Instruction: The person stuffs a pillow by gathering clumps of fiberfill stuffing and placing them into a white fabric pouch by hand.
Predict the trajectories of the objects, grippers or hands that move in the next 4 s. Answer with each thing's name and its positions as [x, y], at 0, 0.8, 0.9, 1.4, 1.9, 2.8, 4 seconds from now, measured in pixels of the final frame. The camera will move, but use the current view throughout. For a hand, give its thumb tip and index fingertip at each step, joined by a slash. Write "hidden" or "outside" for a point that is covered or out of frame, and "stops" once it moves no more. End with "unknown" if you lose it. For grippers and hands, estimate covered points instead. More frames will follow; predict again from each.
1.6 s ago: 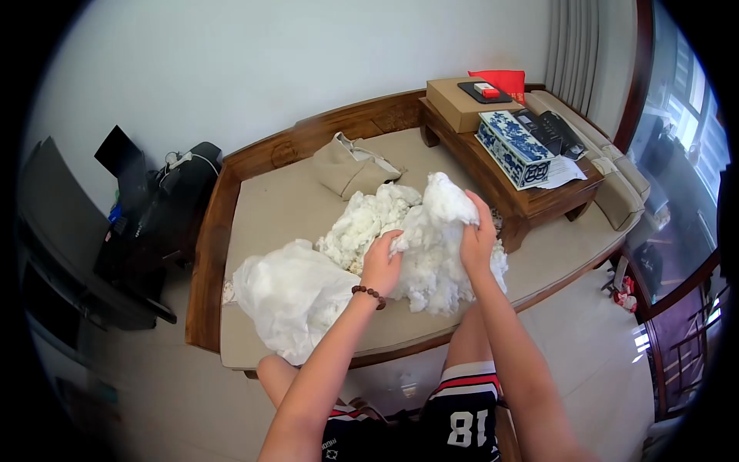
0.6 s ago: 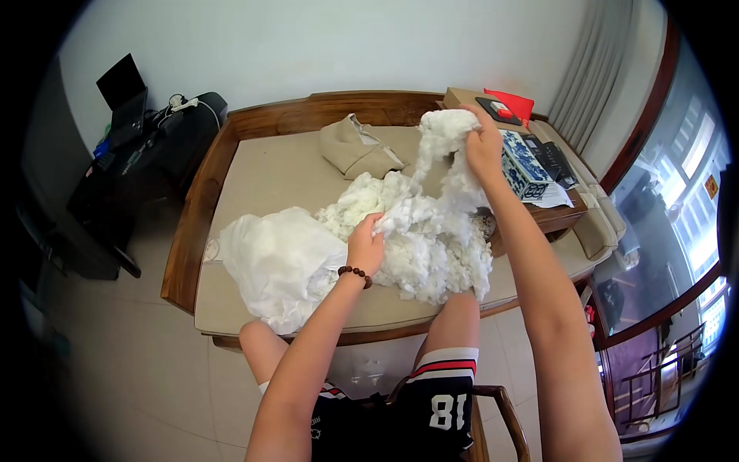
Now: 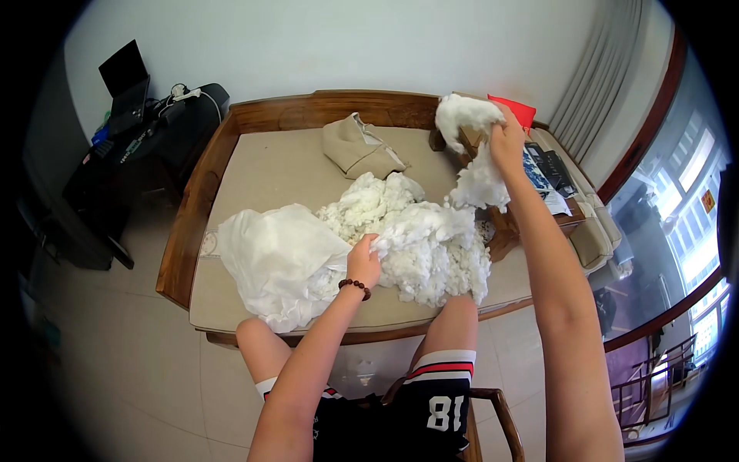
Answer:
clump of white fiberfill: [473, 139] [478, 104] [475, 102] [421, 116] [436, 227] [385, 283] [366, 298]
left hand: [374, 251]/[375, 236] [425, 247]/[404, 223] [432, 245]/[408, 222] [386, 196]/[418, 208] [433, 233]/[432, 230] [360, 267]/[377, 269] [362, 307]/[353, 283]
right hand: [498, 122]/[490, 102] [494, 63]/[486, 47] [490, 56]/[482, 41] [441, 90]/[434, 75] [438, 237]/[446, 216] [396, 281]/[383, 273] [369, 316]/[372, 284]

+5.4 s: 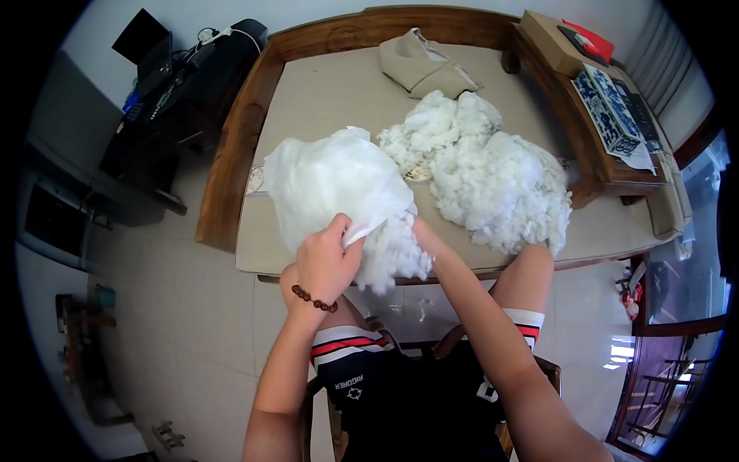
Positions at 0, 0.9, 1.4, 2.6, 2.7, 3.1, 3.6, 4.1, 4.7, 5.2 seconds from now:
large pile of white fiberfill: [502, 191] [502, 191] [502, 191] [502, 191] [502, 191] [501, 175] [505, 176] [521, 177] [534, 140] [478, 127]
left hand: [362, 230]/[351, 236] [350, 202]/[340, 174] [363, 214]/[348, 195] [497, 249]/[504, 201] [497, 247]/[510, 200] [485, 228]/[492, 184] [479, 216]/[477, 185] [491, 216]/[495, 181] [522, 188]/[497, 149] [449, 103]/[474, 111]
right hand: [391, 218]/[376, 217] [370, 221]/[383, 199] [410, 241]/[414, 215] [526, 211]/[556, 197] [517, 211]/[542, 194] [501, 202]/[515, 184] [512, 203]/[524, 187] [550, 197]/[555, 185] [563, 137]/[557, 120] [477, 121]/[471, 92]

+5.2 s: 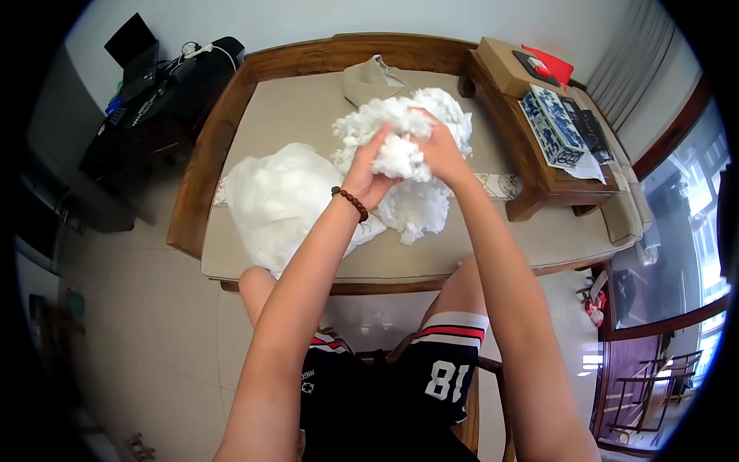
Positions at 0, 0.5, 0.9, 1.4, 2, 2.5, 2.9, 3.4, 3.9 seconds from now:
clump of white fiberfill: hidden hidden hidden [390, 196] [393, 207] [391, 222] [387, 232] [400, 215] [397, 159]
large pile of white fiberfill: [406, 144] [426, 172] [434, 187] [451, 189] [458, 197] stops
left hand: [379, 124]/[405, 131] [387, 180]/[377, 171] [401, 199]/[385, 184] [377, 181]/[370, 169] [380, 195]/[371, 182] [391, 221]/[385, 206] [385, 241]/[380, 221] [399, 209]/[402, 204] [365, 182]/[364, 176]
right hand: [405, 139]/[402, 115] [426, 196]/[455, 172] [444, 204]/[474, 185] [479, 227]/[494, 213] [458, 262]/[457, 261] [440, 224]/[441, 218] [418, 206]/[419, 193] [391, 236]/[410, 197] [405, 168]/[418, 139]

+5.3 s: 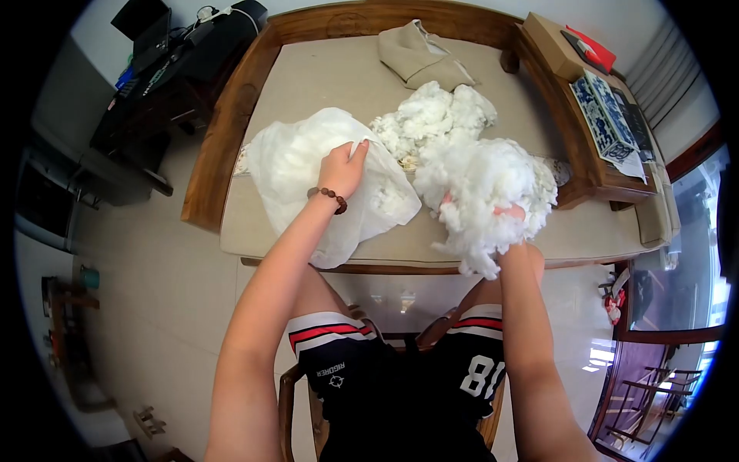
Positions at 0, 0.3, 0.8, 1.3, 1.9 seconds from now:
white fabric pouch: [323, 182] [319, 171] [316, 159] [316, 159] [326, 169]
clump of white fiberfill: [483, 199] [403, 218] [391, 183] [386, 184] [380, 184]
left hand: [367, 141]/[357, 165] [392, 158]/[377, 174] [371, 194]/[364, 191] [366, 162]/[369, 152] [342, 152]/[344, 153]
right hand: [493, 203]/[466, 187] [396, 208]/[390, 195] [390, 151]/[377, 146] [338, 179]/[334, 164] [390, 200]/[407, 151]

